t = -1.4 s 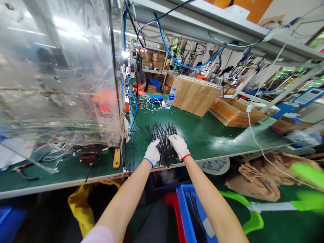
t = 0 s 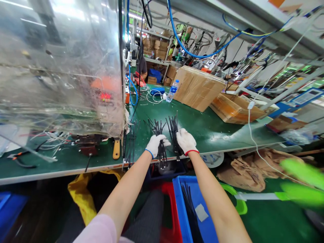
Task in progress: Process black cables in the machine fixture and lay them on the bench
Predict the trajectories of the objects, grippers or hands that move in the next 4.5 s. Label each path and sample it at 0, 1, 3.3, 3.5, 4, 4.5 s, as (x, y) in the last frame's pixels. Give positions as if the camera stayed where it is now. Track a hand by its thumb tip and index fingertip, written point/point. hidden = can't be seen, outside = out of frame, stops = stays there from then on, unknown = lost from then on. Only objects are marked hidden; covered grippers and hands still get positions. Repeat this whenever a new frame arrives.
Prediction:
bundle of black cables: (165, 140) (161, 140) (152, 148) (143, 143) stops
left hand: (167, 135)/(164, 138) (158, 129)/(164, 131) (152, 132)/(150, 123) (150, 164)/(155, 164) outside (9, 138)/(5, 141)
right hand: (177, 133)/(177, 134) (165, 139)/(165, 143) unknown

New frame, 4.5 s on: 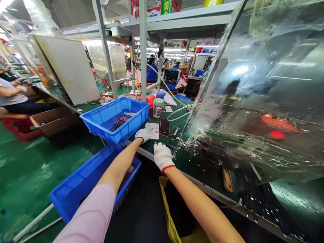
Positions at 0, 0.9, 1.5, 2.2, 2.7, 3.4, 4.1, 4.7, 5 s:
ballpoint pen: hidden (154, 154) (158, 147) (161, 131) stops
left hand: (154, 133)/(149, 133) (152, 142)/(152, 140) (151, 145)/(147, 140) (148, 148)/(147, 141) (147, 147)/(146, 141) (147, 146)/(147, 140) (147, 146)/(147, 140) (153, 148)/(155, 142) (152, 147)/(154, 141)
right hand: (158, 150)/(156, 149) (155, 145)/(154, 142) (157, 141)/(157, 138) (153, 131)/(152, 132) (154, 131)/(154, 133) stops

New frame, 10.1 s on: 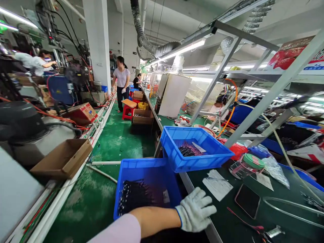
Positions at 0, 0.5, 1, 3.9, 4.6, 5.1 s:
left hand: (212, 225)/(216, 212) outside outside outside outside outside

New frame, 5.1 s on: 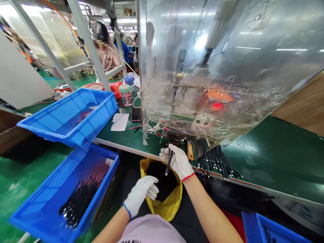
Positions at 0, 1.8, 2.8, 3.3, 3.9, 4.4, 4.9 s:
pair of black cables: (169, 162) (167, 160) (170, 160) (169, 156) (169, 157) (166, 157) (147, 196)
pair of black cables: hidden hidden (239, 168) (202, 192) (199, 193) (197, 186) (171, 172)
left hand: (153, 179)/(157, 181) (163, 153)/(162, 150) (179, 174)/(175, 176) (173, 170)/(175, 174) (174, 169)/(176, 174) (170, 169)/(172, 175) (152, 200)/(151, 209)
right hand: (168, 144)/(166, 151) (228, 149)/(226, 150) (240, 164)/(228, 157) (199, 186)/(189, 183) (194, 194)/(186, 195) (189, 188)/(187, 177) (167, 164)/(166, 158)

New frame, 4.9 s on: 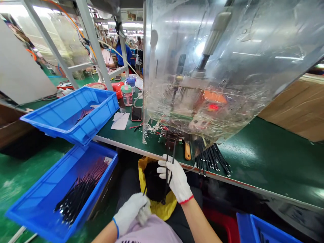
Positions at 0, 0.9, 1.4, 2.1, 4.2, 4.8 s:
pair of black cables: (145, 192) (154, 175) (152, 177) (154, 178) (125, 172) (161, 159)
pair of black cables: (169, 169) (169, 163) (170, 161) (169, 158) (168, 154) (168, 154)
left hand: (150, 196)/(149, 204) (156, 176)/(160, 179) (154, 176)/(157, 179) (153, 191)/(156, 196) (130, 187)/(132, 177) (174, 164)/(171, 166)
right hand: (165, 161)/(164, 156) (169, 145)/(168, 152) (169, 144)/(168, 150) (169, 162)/(164, 171) (159, 184)/(162, 186) (222, 145)/(220, 146)

